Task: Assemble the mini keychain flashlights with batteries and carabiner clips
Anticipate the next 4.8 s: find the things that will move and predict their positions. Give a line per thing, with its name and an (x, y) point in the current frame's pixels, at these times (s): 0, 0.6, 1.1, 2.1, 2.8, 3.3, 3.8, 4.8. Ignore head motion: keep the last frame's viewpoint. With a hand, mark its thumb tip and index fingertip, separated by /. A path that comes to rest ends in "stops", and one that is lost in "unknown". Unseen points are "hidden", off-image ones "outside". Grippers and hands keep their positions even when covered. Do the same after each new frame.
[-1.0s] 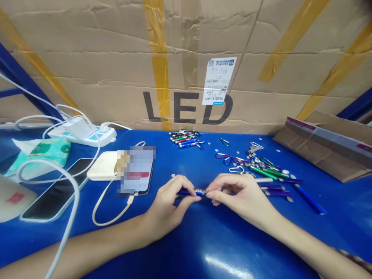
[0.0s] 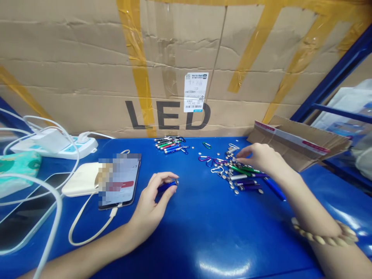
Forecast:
blue mini flashlight body: (169, 185) (171, 187) (174, 192) (175, 200) (171, 200) (172, 193) (178, 196) (186, 206)
small flashlight end cap: hidden (227, 154) (195, 183) (188, 196) (180, 195) (181, 191) (184, 196) (188, 205)
left hand: (173, 186)/(176, 180) (176, 188)/(184, 178) (179, 192)/(188, 189) (187, 202)/(180, 199) (183, 198)/(176, 206) (181, 192)/(178, 201) (181, 197)/(185, 199) (178, 206)/(188, 199)
right hand: (237, 160)/(237, 159) (231, 158)/(226, 154) (195, 187)/(189, 182) (187, 200)/(179, 194) (185, 202)/(180, 199) (188, 196)/(178, 188) (187, 197)/(185, 195) (186, 204)/(193, 210)

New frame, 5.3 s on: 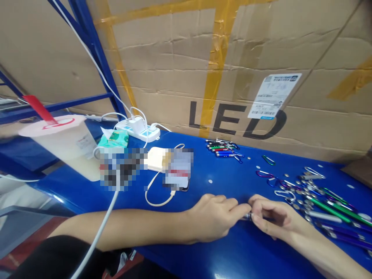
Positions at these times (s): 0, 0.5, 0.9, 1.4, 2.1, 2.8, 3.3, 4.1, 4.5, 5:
blue mini flashlight body: (245, 216) (239, 205) (238, 205) (240, 206) (242, 208) (248, 214) (242, 217) (235, 214) (228, 198) (219, 191)
small flashlight end cap: (250, 216) (246, 206) (246, 206) (249, 209) (248, 210) (256, 215) (252, 219) (241, 214) (230, 196) (220, 188)
blue carabiner clip: (273, 182) (273, 182) (273, 182) (273, 182) (273, 182) (273, 182) (273, 182) (276, 182) (255, 174) (242, 190)
left hand: (233, 215)/(244, 212) (242, 212)/(239, 204) (240, 210)/(238, 202) (242, 211)/(237, 204) (245, 215)/(233, 209) (255, 231)/(247, 203) (253, 226)/(241, 214) (243, 214)/(232, 219) (239, 198)/(232, 207) (232, 186)/(231, 199)
right hand: (247, 213)/(259, 228) (241, 206)/(242, 202) (246, 208)/(246, 206) (247, 210)/(246, 208) (243, 209)/(251, 217) (242, 173)/(241, 170) (283, 169)/(279, 164) (278, 182)/(269, 178) (268, 173)/(258, 171) (250, 189)/(245, 183)

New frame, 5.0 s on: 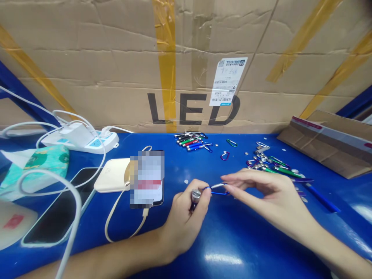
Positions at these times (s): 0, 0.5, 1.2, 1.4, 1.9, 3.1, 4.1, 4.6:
small flashlight end cap: (196, 194) (201, 199) (201, 197) (200, 195) (199, 190) (203, 193) (206, 192) (206, 195)
blue carabiner clip: (217, 189) (218, 197) (223, 188) (218, 186) (221, 201) (215, 197) (217, 203) (218, 201)
left hand: (208, 189)/(209, 202) (210, 192)/(209, 208) (211, 191)/(212, 206) (210, 190)/(214, 205) (212, 189)/(211, 206) (207, 190)/(206, 205) (206, 196)/(202, 208) (207, 196)/(200, 210)
right hand: (225, 188)/(219, 181) (225, 202)/(220, 190) (220, 190)/(212, 183) (223, 183)/(208, 178) (211, 188)/(202, 176) (217, 203)/(211, 195) (213, 208)/(205, 201) (215, 206)/(207, 205)

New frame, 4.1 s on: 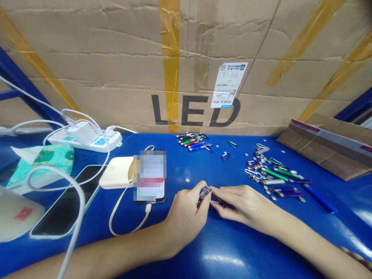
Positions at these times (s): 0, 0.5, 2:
blue carabiner clip: (217, 200) (219, 198) (211, 190)
left hand: (207, 194)/(203, 204) (208, 193)/(201, 206) (208, 199)/(195, 212)
right hand: (214, 205)/(206, 199) (216, 202)/(208, 202) (219, 198)/(207, 185)

